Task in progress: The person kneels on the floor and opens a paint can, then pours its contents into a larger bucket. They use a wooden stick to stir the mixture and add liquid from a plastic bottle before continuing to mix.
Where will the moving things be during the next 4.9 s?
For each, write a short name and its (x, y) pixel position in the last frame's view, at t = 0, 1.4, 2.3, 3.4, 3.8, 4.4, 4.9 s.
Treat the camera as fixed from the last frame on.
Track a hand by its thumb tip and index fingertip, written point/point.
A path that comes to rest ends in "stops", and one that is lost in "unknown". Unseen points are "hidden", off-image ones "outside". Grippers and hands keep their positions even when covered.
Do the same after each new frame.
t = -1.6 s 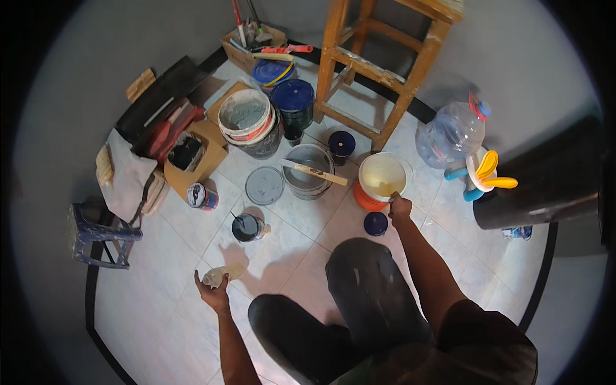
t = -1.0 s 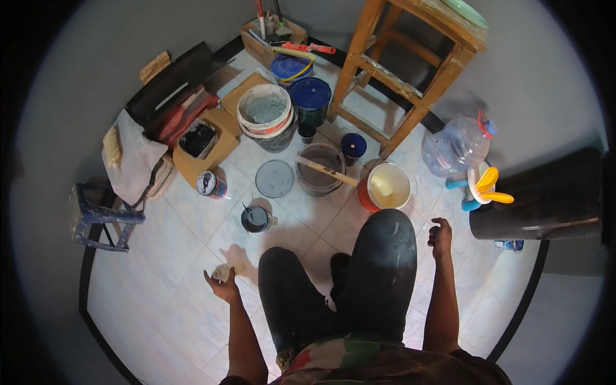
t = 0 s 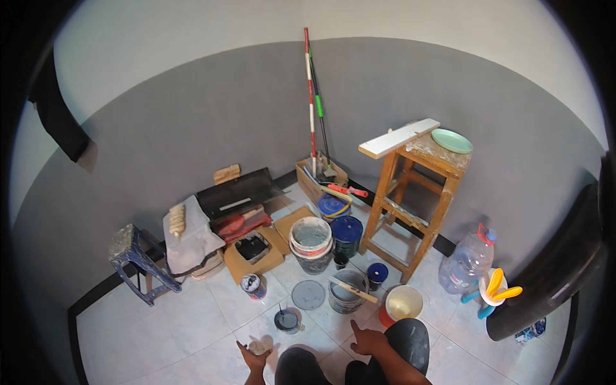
small blue bottle cap: hidden (290, 329) hidden (348, 337) stops
wooden stirring stick: (353, 290) (353, 290) (353, 290) (353, 290) (338, 290) (350, 301) (347, 303)
left hand: (271, 350)/(236, 341) (300, 374)/(277, 377) (334, 363)/(321, 336) (326, 369)/(315, 340) (326, 370)/(316, 340) (326, 370)/(315, 340) (319, 356)/(310, 339)
right hand: (351, 345)/(353, 320) (276, 332)/(267, 291) (400, 346)/(398, 346) (356, 312)/(358, 302) (362, 311)/(362, 304) (361, 330)/(365, 326) (358, 332)/(361, 329)

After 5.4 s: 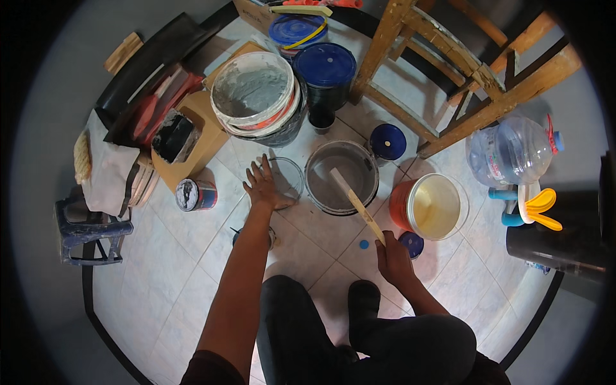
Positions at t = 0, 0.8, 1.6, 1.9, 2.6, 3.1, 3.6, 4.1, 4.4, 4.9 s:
wooden stirring stick: (358, 205) (358, 209) (392, 212) (392, 216) (385, 216) (383, 209) (379, 203) (434, 227) (440, 225) (434, 219)
paint-splattered blue lid with gray underside: (284, 180) (278, 178) (332, 156) (343, 160) (341, 176) (343, 181) (344, 182) (334, 181) stops
left hand: (292, 205)/(263, 157) (299, 195)/(254, 157) (359, 184)/(289, 132) (363, 193)/(314, 135) (349, 215)/(310, 164) (348, 210)/(345, 145) (355, 211)/(343, 147) (351, 197)/(337, 145) stops
right hand: (378, 243)/(383, 238) (375, 249)/(377, 244) (385, 252)/(385, 246) (388, 257)/(387, 249) (385, 254)/(384, 248) (389, 253)/(382, 251) (388, 246)/(381, 248) (442, 267)/(439, 262) (455, 243)/(460, 239) (445, 221)/(451, 210)

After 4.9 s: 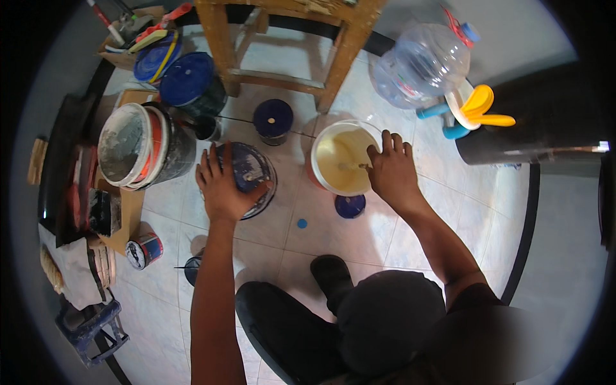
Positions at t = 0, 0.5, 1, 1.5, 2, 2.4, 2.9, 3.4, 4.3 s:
small black cup with brush: (206, 128) (206, 128) (206, 128) (206, 128) (211, 123) (217, 118) (216, 110) (141, 148) (150, 216)
clean blue lid with black underside: (187, 79) (187, 79) (191, 76) (185, 79) (173, 84) stops
bucket of black paint: (199, 94) (199, 94) (199, 95) (194, 97) (181, 96) stops
left hand: (265, 183)/(227, 142) (271, 184)/(226, 141) (272, 186)/(230, 142) (271, 193)/(235, 145) (273, 192)/(230, 148) (270, 192)/(225, 155) (272, 191)/(228, 150) (269, 194)/(224, 154) (265, 168)/(233, 144)
right hand: (371, 163)/(373, 149) (191, 99)/(203, 70) (171, 99)/(182, 56) (177, 99)/(180, 62) (214, 141)/(219, 119) (225, 133)/(232, 105) (225, 124)/(229, 94) (162, 163)/(151, 111) (164, 223)/(155, 199)

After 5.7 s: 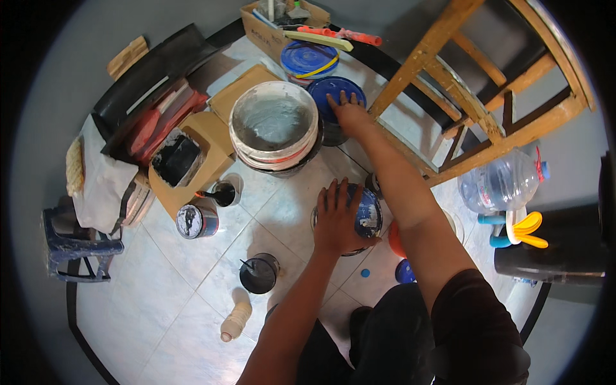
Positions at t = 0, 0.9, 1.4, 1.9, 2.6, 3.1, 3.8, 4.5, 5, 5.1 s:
clean blue lid with black underside: (336, 99) (337, 118) (334, 130) (322, 149) (326, 149) (329, 150) (277, 227) (288, 230) (284, 234) (284, 234)
bucket of black paint: (334, 120) (332, 137) (332, 149) (320, 163) (316, 161) (350, 145) (350, 145) (326, 155) (322, 154) (320, 154)
left hand: (375, 239)/(359, 187) (253, 157)/(257, 155) (286, 208)/(281, 199) (337, 190)/(301, 156) (351, 175)/(308, 142) (353, 177)/(300, 142) (255, 243)/(271, 217) (282, 244)/(293, 246) (353, 286)/(310, 267) (352, 289)/(309, 266)
right hand: (343, 122)/(329, 97) (330, 146)/(325, 133) (324, 137)/(338, 102) (325, 161)/(314, 120) (328, 147)/(317, 109) (308, 110)/(309, 100) (293, 185)/(308, 157) (350, 152)/(355, 156) (350, 156)/(356, 146) (348, 154)/(355, 142)

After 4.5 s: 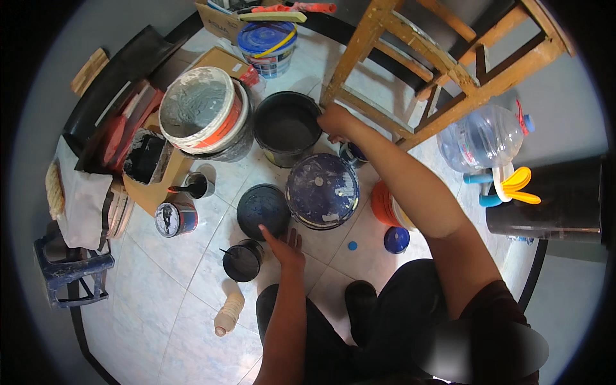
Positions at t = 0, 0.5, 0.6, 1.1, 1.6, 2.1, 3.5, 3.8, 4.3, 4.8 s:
bucket of black paint: (289, 128) (285, 128) (284, 128) (288, 119) (304, 91) (445, 163) (451, 265) (452, 265) (446, 270) (456, 272)
orange bucket with white rim: (392, 205) (392, 205) (392, 205) (392, 205) (392, 205) (392, 205) (392, 205) (409, 193) (427, 201) (427, 201)
left hand: (260, 227)/(273, 228) (341, 260)/(294, 247) (340, 264)/(293, 246) (340, 267)/(294, 247) (343, 266)/(297, 247) (338, 263)/(292, 244) (337, 257)/(327, 243) (396, 205)/(387, 200) (413, 251)/(397, 237) (431, 307)/(428, 258)
right hand: (316, 123)/(323, 126) (317, 127)/(323, 116) (314, 124)/(322, 113) (317, 107)/(325, 100) (346, 71)/(349, 63) (512, 157)/(496, 126) (447, 289)/(452, 285) (460, 279)/(455, 277) (435, 291)/(428, 296) (459, 266)/(446, 262)

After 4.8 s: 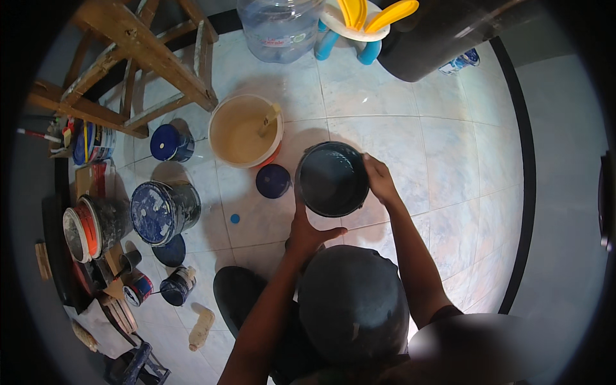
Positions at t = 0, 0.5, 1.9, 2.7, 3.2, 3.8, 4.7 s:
bucket of black paint: (332, 179) (335, 190) (324, 145) (305, 144) (301, 149) (292, 159) (276, 170)
left hand: (345, 232)/(302, 180) (337, 229)/(294, 181) (331, 245)/(227, 142) (321, 207)/(272, 155) (333, 212)/(284, 168) (306, 219)/(272, 176) (261, 223)/(273, 192)
right hand: (365, 155)/(355, 159) (371, 156)/(348, 157) (460, 55)/(360, 65) (350, 72)/(323, 101) (319, 72)/(308, 107) (318, 87)/(311, 119) (293, 109)/(297, 133)

